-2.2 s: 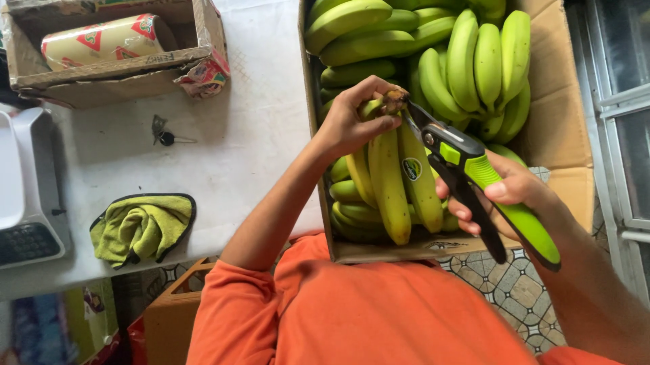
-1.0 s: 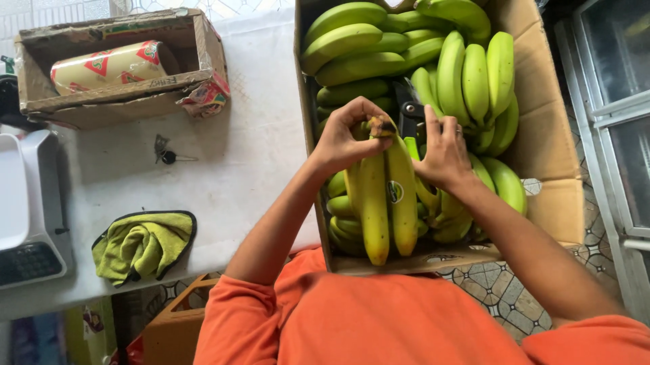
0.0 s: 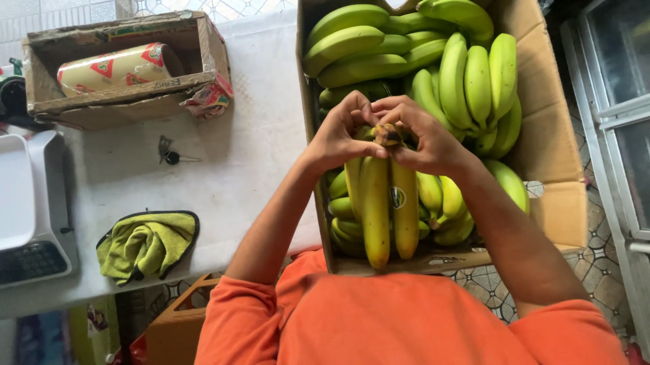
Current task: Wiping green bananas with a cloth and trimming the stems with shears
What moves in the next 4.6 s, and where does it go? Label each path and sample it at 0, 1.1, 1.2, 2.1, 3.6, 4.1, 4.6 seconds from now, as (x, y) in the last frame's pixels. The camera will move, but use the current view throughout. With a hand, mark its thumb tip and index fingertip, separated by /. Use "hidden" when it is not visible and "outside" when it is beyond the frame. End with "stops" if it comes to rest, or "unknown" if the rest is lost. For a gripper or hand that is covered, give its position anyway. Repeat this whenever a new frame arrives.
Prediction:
green and black pruning shears: (400, 124) (400, 124) (400, 124) (400, 124) (400, 124) (397, 141) (403, 137)
green banana pair with sticker: (390, 201) (387, 204) (388, 204) (406, 140) (333, 103) (327, 113) (322, 99)
green banana pair with brown crown: (353, 185) (349, 192) (350, 192) (426, 78) (371, 97) (375, 104) (368, 96)
left hand: (391, 155)/(376, 117) (400, 155)/(390, 129) (400, 152)/(390, 128) (419, 224)/(435, 229) (349, 112)/(349, 85) (340, 122)/(346, 100) (340, 108)/(339, 89)
right hand: (388, 151)/(379, 129) (394, 148)/(398, 135) (395, 147)/(398, 133) (471, 94)/(481, 84) (388, 192)/(389, 190) (382, 164)/(403, 138) (389, 158)/(407, 151)

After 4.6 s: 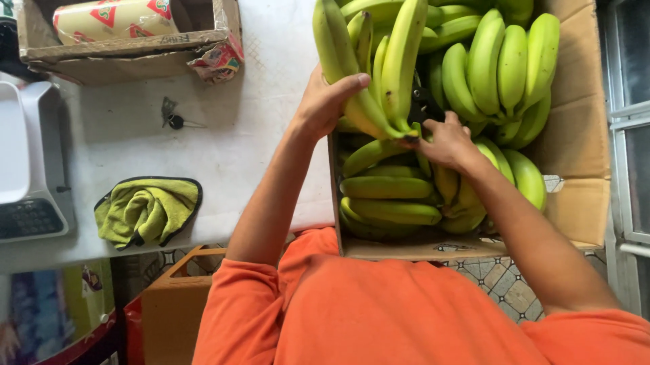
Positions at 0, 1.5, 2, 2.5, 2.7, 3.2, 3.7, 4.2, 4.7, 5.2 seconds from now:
green and black pruning shears: (424, 117) (455, 185) (440, 145) (429, 120) (425, 121) (420, 120) (417, 124) (417, 137) (423, 134) (420, 159)
green banana pair with sticker: (347, 66) (360, 50) (372, 53) (372, 47) (378, 55) (382, 61) (389, 79) (389, 79) (381, 58) (382, 60)
green banana pair with brown crown: (398, 66) (424, 47) (441, 41) (434, 48) (439, 48) (438, 50) (432, 62) (433, 65) (425, 72) (408, 91)
left hand: (368, 78)/(366, 56) (370, 86)/(369, 17) (370, 87)/(377, 14) (367, 79)/(380, 13) (373, 84)/(388, 18) (376, 86)/(391, 22) (377, 104)/(395, 42) (377, 104)/(393, 43) (377, 87)/(383, 24) (381, 88)/(388, 34)
right hand: (405, 138)/(423, 132) (491, 216)/(420, 197) (469, 163)/(411, 173) (473, 140)/(418, 167) (466, 140)/(415, 169) (453, 136)/(412, 161) (444, 141)/(407, 163) (445, 152)/(411, 172) (449, 148)/(397, 172) (438, 167)/(397, 186)

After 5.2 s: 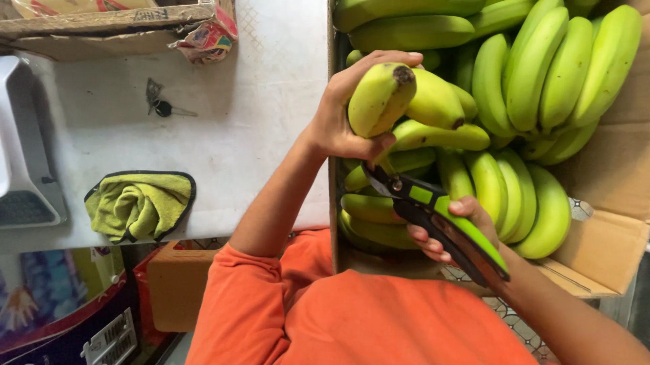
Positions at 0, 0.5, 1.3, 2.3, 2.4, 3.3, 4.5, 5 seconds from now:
green and black pruning shears: (432, 211) (471, 217) (403, 204) (403, 204) (403, 204) (403, 204) (403, 204) (427, 208)
green banana pair with sticker: (398, 101) (314, 71) (336, 132) (406, 268) (411, 270) (409, 247) (388, 232) (378, 237)
left hand: (393, 136)/(408, 67) (303, 89)/(326, 2) (345, 160)/(346, 78) (415, 252)/(449, 191) (429, 247)/(451, 175) (418, 233)/(418, 166) (397, 218)/(409, 191) (385, 232)/(427, 150)
right hand: (452, 207)/(403, 218) (510, 243)/(445, 208) (405, 248)/(444, 158) (458, 242)/(461, 216) (469, 225)/(475, 192) (482, 189)/(504, 174) (452, 186)/(484, 136) (407, 222)/(439, 158)

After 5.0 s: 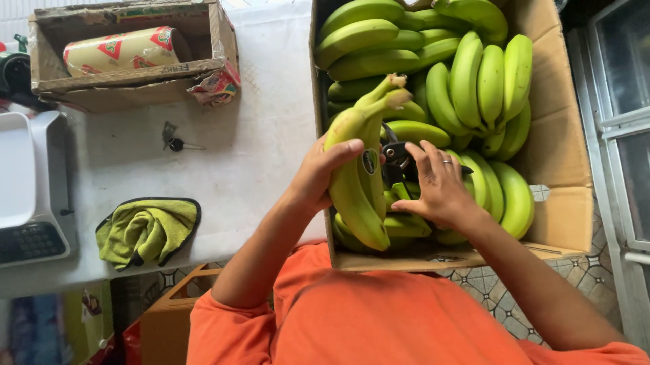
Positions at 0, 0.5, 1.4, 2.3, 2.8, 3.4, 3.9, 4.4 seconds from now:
green and black pruning shears: (400, 167) (453, 151) (414, 155) (425, 144) (428, 144) (426, 145) (436, 166) (434, 159)
green banana pair with sticker: (360, 167) (340, 161) (353, 168) (358, 163) (358, 164) (360, 163) (358, 160) (363, 167)
left hand: (361, 144)/(387, 104) (338, 128)/(354, 126) (356, 132)/(367, 133) (370, 124)/(373, 124) (376, 125)/(376, 131) (378, 122)/(378, 133) (380, 121)/(373, 124) (385, 131)/(374, 132)
right hand: (393, 208)/(409, 145) (475, 190)/(439, 135) (400, 190)/(415, 122) (422, 169)/(407, 136) (428, 166)/(410, 146) (422, 163)/(416, 158) (436, 198)/(416, 159) (432, 186)/(414, 159)

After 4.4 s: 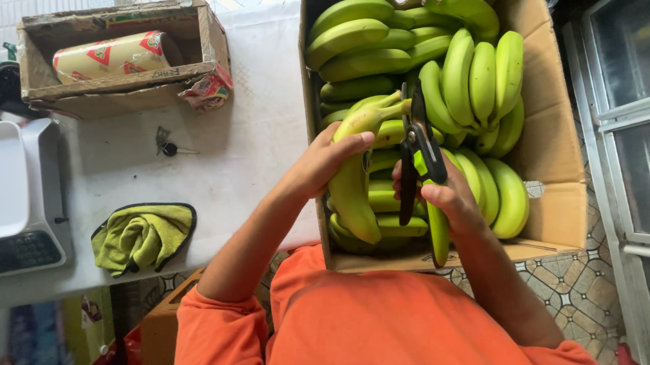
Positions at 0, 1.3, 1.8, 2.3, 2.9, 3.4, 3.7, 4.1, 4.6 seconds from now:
green and black pruning shears: (422, 162) (450, 156) (441, 153) (444, 161) stops
green banana pair with sticker: (354, 170) (245, 187) (257, 185) (243, 181) (247, 178) (246, 167) (244, 163) (237, 148) (240, 135)
left hand: (375, 134)/(365, 135) (220, 173)/(243, 162) (259, 157)/(248, 161) (248, 154)/(236, 154) (250, 156)/(245, 148) (242, 142)/(230, 129) (243, 137)/(225, 121) (262, 173)/(250, 158) (263, 144)/(243, 131)
right hand: (423, 189)/(405, 161) (433, 179)/(469, 136) (423, 185)/(466, 140) unknown

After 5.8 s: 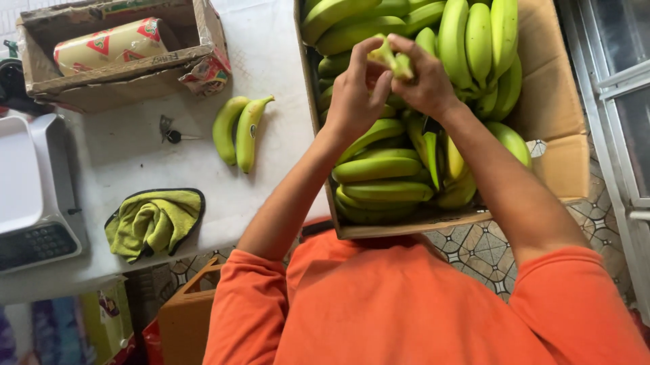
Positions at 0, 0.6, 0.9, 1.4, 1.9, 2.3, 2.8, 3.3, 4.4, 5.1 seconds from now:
green and black pruning shears: (432, 137) (432, 137) (444, 119) (463, 121) (456, 115) (451, 114) (452, 97) (452, 96) (447, 102) (446, 89)
green banana pair with brown crown: (391, 61) (400, 54) (397, 47) (389, 47) (399, 45) (395, 40) (397, 38) (399, 36) (399, 46) (391, 42)
left hand: (388, 75)/(379, 45) (409, 109)/(367, 38) (409, 105)/(355, 38) (394, 104)/(338, 36) (400, 108)/(349, 33) (393, 104)/(347, 23) (391, 103)/(349, 22) (394, 99)/(353, 20) (393, 111)/(356, 34) (388, 109)/(348, 32)
right hand: (394, 79)/(391, 38) (431, 86)/(440, 52) (418, 152)/(454, 129) (452, 151)/(485, 109) (455, 147)/(445, 100) (438, 140)/(446, 91) (443, 121)/(443, 82) (443, 117)/(439, 87) (438, 98)/(436, 92) (437, 96)/(434, 88)

